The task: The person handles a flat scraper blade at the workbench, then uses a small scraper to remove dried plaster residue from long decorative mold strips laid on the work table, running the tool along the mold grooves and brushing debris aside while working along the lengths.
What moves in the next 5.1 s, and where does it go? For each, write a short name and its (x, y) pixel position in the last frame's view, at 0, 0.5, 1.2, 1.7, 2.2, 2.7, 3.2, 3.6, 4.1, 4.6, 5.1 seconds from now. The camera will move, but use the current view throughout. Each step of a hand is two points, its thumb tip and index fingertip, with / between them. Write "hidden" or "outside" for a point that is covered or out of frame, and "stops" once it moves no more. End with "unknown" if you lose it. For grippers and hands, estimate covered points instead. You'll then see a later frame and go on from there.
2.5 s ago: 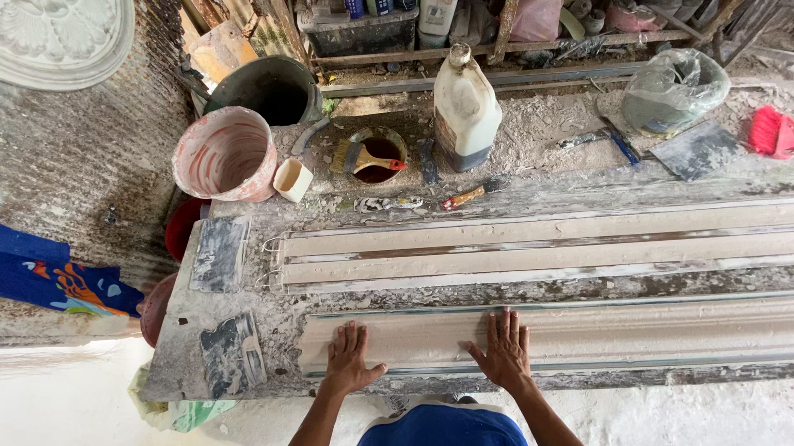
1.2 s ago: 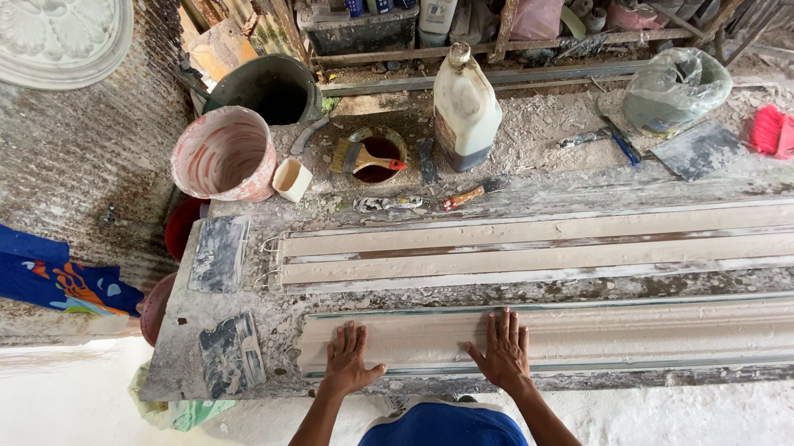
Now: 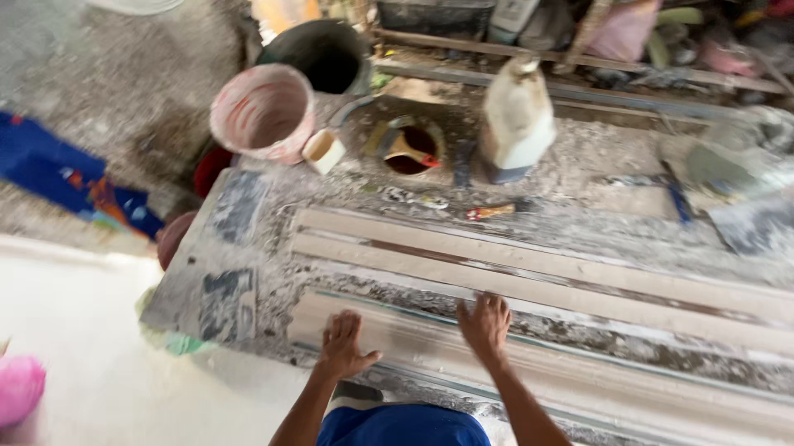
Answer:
dark flat scraper blade with a profiled edge: (228, 305) (228, 305) (234, 317) (230, 334) (222, 328) (226, 324) (231, 323) (228, 316) (232, 315) (230, 320) (223, 321)
small scraper knife with a wooden handle: (499, 211) (514, 212) (359, 312) (269, 365) (281, 329) (271, 333) (255, 350) (248, 318) (243, 312) (231, 345) (225, 314)
left hand: (380, 353)/(357, 312) (283, 333)/(264, 320) (234, 330)/(245, 339) (252, 344)/(271, 362) (258, 343)/(267, 359) (257, 343)/(250, 351) (250, 344)/(247, 353) (253, 343)/(248, 355) (248, 344)/(255, 350) (243, 351)/(255, 347) (243, 347)/(241, 356)
right hand: (456, 298)/(474, 289) (483, 208)/(488, 205) (355, 315)/(362, 313) (265, 377)/(280, 352) (278, 336)/(291, 330) (267, 348)/(282, 329) (255, 353)/(275, 330) (250, 344)/(266, 320) (241, 332)/(255, 312) (234, 347)/(242, 325) (232, 348)/(239, 325)

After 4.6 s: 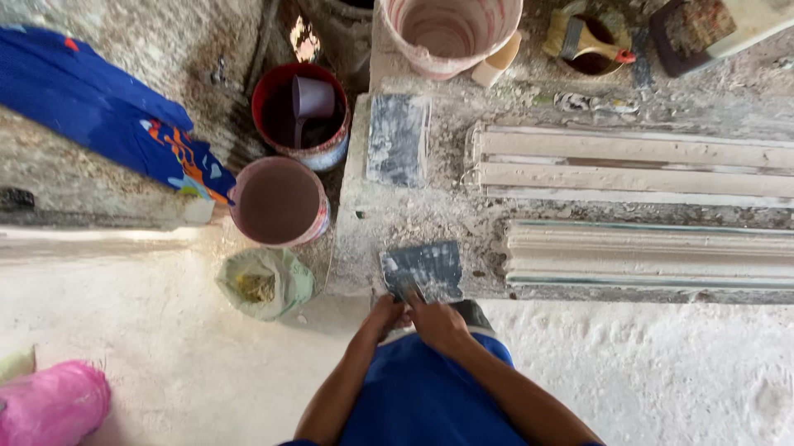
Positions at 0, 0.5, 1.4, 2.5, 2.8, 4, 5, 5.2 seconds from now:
dark flat scraper blade with a profiled edge: (422, 270) (423, 272) (421, 275) (420, 277) (417, 282) (362, 266) (425, 273) (419, 278)
small scraper knife with a wooden handle: (413, 296) (388, 266) (444, 307) (425, 290) (401, 258) (500, 308) (450, 312) (451, 265)
left hand: (413, 300)/(418, 293) (415, 295)/(414, 305) (406, 298)/(400, 301) (388, 295)/(396, 299) (385, 294)/(391, 297) (350, 317)/(365, 304) (412, 315)/(411, 260) (414, 320)/(410, 266)
right hand: (408, 297)/(401, 274) (400, 299)/(393, 275) (434, 307)/(426, 283) (412, 293)/(409, 268) (409, 286)/(405, 268) (492, 317)/(503, 295) (442, 326)/(449, 296) (443, 288)/(446, 268)

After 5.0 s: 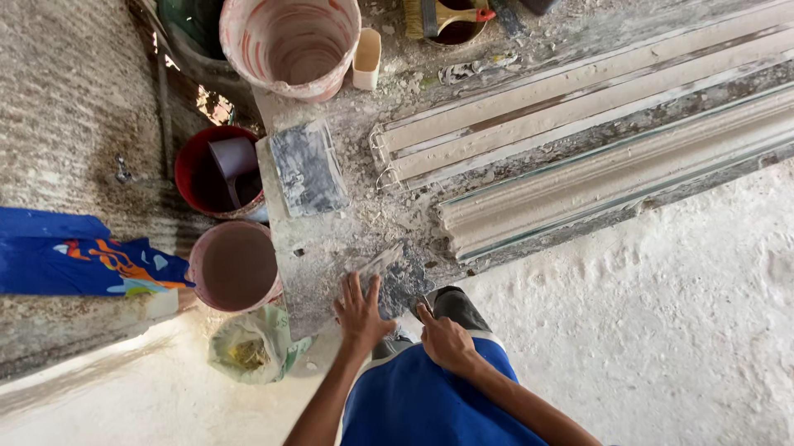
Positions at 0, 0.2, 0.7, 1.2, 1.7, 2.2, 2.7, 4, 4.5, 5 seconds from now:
dark flat scraper blade with a profiled edge: (391, 280) (388, 287) (384, 285) (387, 289) (397, 281) (393, 281) (391, 283) (398, 272) (402, 300) (393, 289)
small scraper knife with a wooden handle: (426, 308) (411, 263) (404, 257) (418, 298) (403, 283) (395, 270) (413, 290) (367, 289) (372, 260) (415, 292)
left hand: (393, 324)/(373, 272) (397, 328)/(375, 279) (397, 332)/(374, 282) (395, 329)/(375, 281) (401, 326)/(381, 279) (399, 329)/(386, 286) (395, 319)/(390, 300) (397, 306)/(390, 315) (382, 312)/(363, 297) (388, 309)/(384, 324)
right hand: (422, 325)/(420, 294) (411, 288)/(409, 268) (406, 290)/(408, 262) (417, 307)/(411, 273) (409, 303)/(403, 278) (410, 294)/(401, 273) (411, 294)/(391, 276) (397, 306)/(377, 289) (386, 274)/(370, 253) (426, 305)/(409, 286)

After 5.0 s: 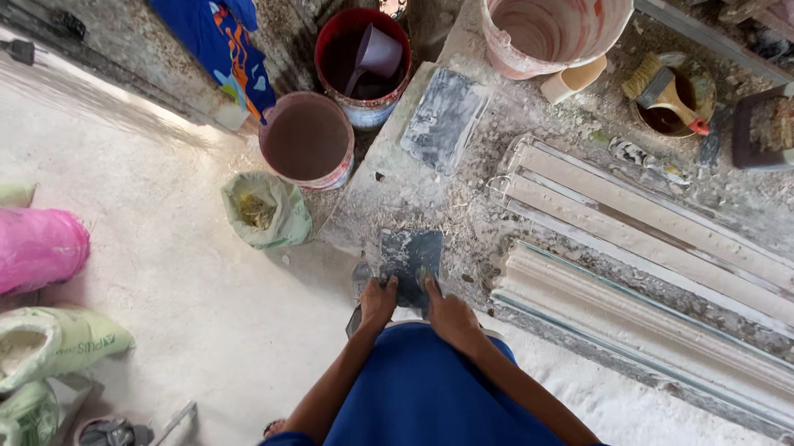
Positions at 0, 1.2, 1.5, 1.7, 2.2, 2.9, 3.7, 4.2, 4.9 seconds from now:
small scraper knife with a wooden handle: (428, 282) (410, 280) (412, 266) (418, 235) (426, 266) (441, 269) (424, 255) (416, 255) (410, 258)
left hand: (395, 275)/(381, 283) (400, 279)/(403, 282) (399, 278)/(402, 279) (400, 276)/(400, 282) (391, 276)/(392, 280) (404, 269)/(380, 265) (383, 262)/(368, 260) (389, 259)/(374, 259) (389, 268)/(394, 280)
right hand: (428, 299)/(426, 274) (404, 278)/(399, 253) (410, 275)/(409, 246) (420, 268)/(423, 243) (421, 267)/(427, 236) (450, 292)/(439, 263) (432, 268)/(411, 243) (423, 271)/(410, 247) (413, 264)/(401, 242)

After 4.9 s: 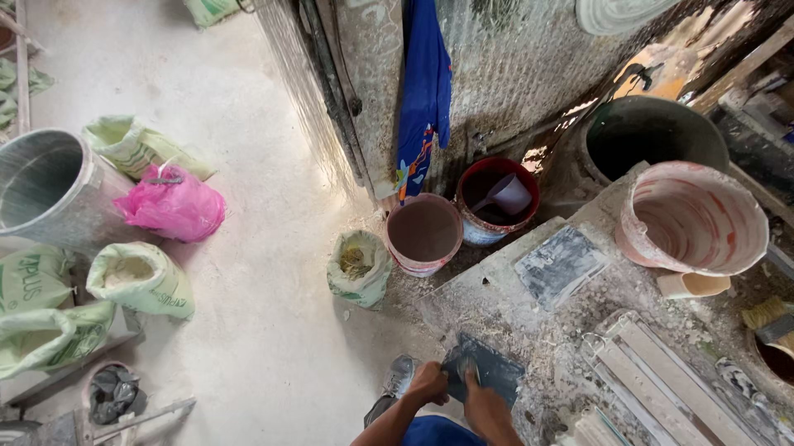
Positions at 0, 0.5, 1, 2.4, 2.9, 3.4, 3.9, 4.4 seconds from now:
dark flat scraper blade with a profiled edge: (484, 370) (489, 374) (482, 381) (467, 361) (473, 363) (461, 360) (469, 362) (464, 378)
small scraper knife with a wooden handle: (470, 372) (468, 343) (485, 391) (479, 315) (501, 358) (456, 336) (497, 326) (496, 347)
left hand: (449, 370)/(448, 383) (462, 396)/(449, 391) (450, 379)/(452, 396) (455, 340)/(445, 345) (458, 360)/(449, 360) (450, 344)/(445, 351) (448, 334)/(438, 349) (474, 344)/(453, 348)
right hand: (470, 378)/(468, 351) (470, 377)/(473, 355) (486, 402)/(488, 375) (476, 339)/(489, 330) (487, 362)/(499, 354) (473, 349)/(472, 341) (495, 342)/(496, 341) (494, 363)/(497, 356)

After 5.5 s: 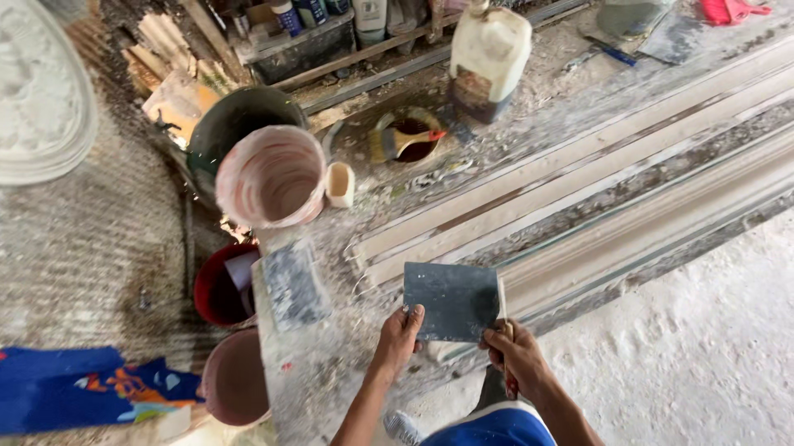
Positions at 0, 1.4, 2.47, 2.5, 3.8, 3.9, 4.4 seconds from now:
dark flat scraper blade with a profiled edge: (452, 302) (540, 91) stops
rectangular plaster-smeared scraper blade: (295, 285) (293, 282) (335, 390) (341, 397) (340, 403) (338, 397) (339, 391)
small scraper knife with a wooden handle: (506, 334) (522, 268) (409, 376) (407, 384) (351, 351) (355, 361) (352, 367)
left hand: (419, 307)/(419, 323) (325, 313)/(267, 320) (355, 409)/(363, 419) (360, 418)/(368, 431) (373, 413)/(380, 430) (371, 411)/(379, 427) (375, 414)/(371, 416)
right hand: (491, 328)/(487, 328) (516, 284)/(514, 275) (419, 401)/(415, 376) (420, 408)/(414, 384) (364, 376)/(357, 351) (361, 375)/(354, 350) (355, 383)/(348, 355)

